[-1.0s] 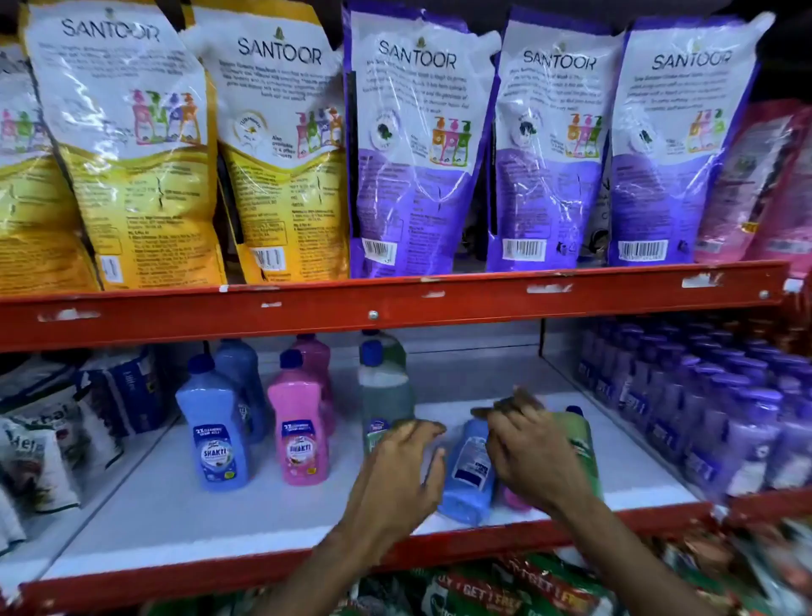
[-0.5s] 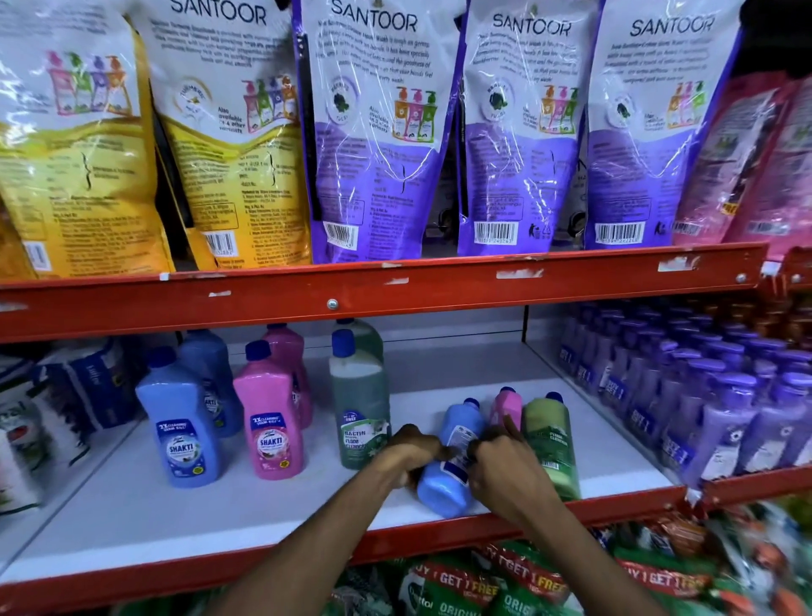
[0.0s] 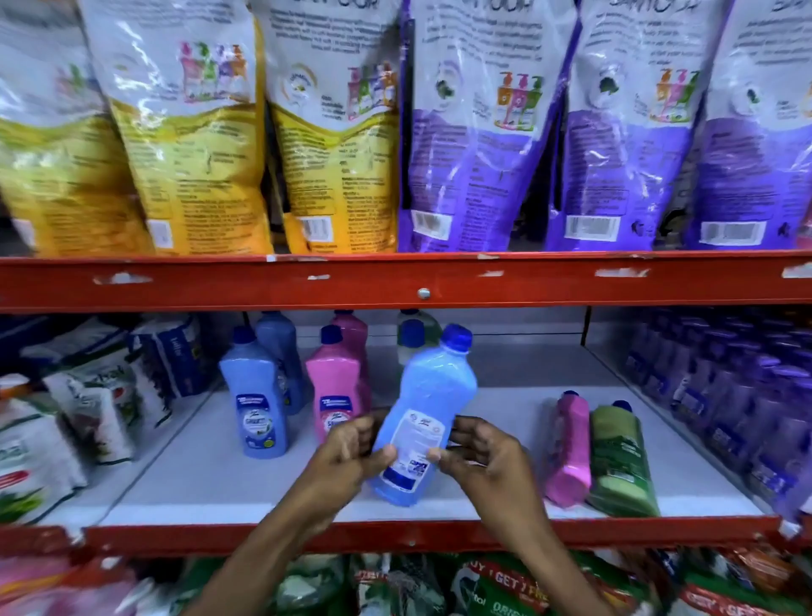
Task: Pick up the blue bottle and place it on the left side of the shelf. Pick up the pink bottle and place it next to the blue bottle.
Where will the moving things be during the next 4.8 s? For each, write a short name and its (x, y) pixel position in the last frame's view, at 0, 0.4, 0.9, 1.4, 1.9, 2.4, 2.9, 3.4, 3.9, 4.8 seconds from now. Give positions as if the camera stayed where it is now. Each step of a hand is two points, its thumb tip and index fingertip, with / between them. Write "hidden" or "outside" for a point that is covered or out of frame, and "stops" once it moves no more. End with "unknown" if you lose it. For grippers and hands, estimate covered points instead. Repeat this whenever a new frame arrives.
blue Shakti bottle: (421, 417) (241, 433) (235, 436) (225, 435) (219, 441) stops
pink Shakti bottle: (568, 450) (568, 450) (568, 450) (568, 450) (568, 450) (568, 450) (570, 448) (532, 429) (348, 425) (328, 433)
left hand: (395, 450)/(403, 419) (233, 464)/(243, 431) (207, 468)/(207, 469) (224, 472)/(203, 435) (196, 482)/(175, 447) (505, 465)/(502, 416) (586, 435)/(574, 458) (556, 451)/(525, 430) (342, 450)/(328, 431) (301, 469)/(295, 453)
right hand: (428, 457)/(435, 429) (257, 460)/(258, 435) (266, 463)/(262, 435) (261, 467)/(249, 438) (295, 464)/(296, 413) (552, 446)/(574, 404) (591, 466)/(583, 471) (555, 452)/(555, 430) (364, 472)/(360, 440) (340, 482)/(334, 437)

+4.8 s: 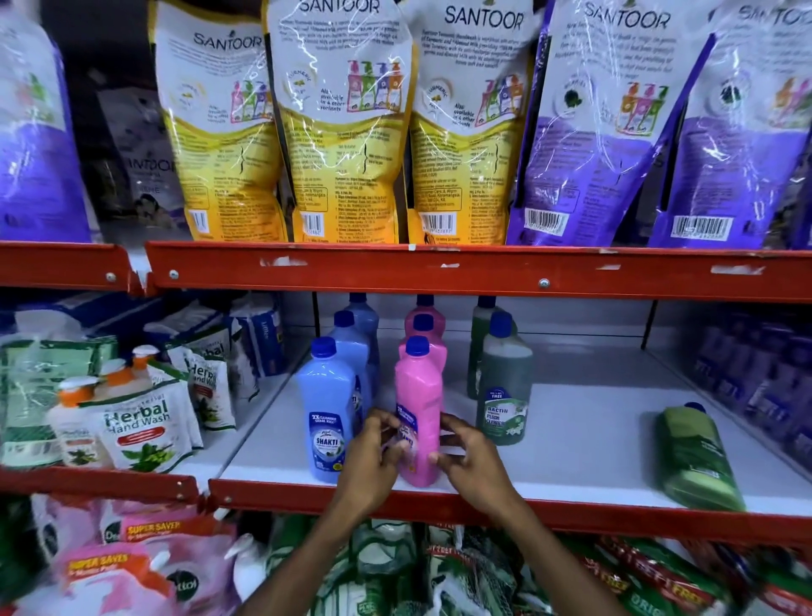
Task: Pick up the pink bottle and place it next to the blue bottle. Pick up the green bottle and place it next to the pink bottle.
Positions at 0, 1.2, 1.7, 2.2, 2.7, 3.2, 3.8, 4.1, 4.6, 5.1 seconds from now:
green floor cleaner bottle: (697, 457) (697, 457) (689, 455) (617, 419) (516, 412) (515, 416) (519, 423) stops
left hand: (397, 443)/(392, 428) (527, 460)/(525, 403) (680, 449)/(671, 465) (602, 450)/(601, 416) (491, 447)/(500, 426) (512, 458)/(491, 426) (520, 477)/(504, 437) (460, 472)/(396, 431) (458, 474)/(391, 427) (364, 460)/(309, 415)
right hand: (433, 457)/(427, 416) (590, 448)/(602, 400) (714, 464)/(731, 480) (635, 450)/(652, 424) (545, 445)/(546, 403) (541, 445)/(536, 414) (541, 453)/(543, 419) (483, 473)/(554, 418) (488, 464)/(570, 425) (385, 452)/(448, 418)

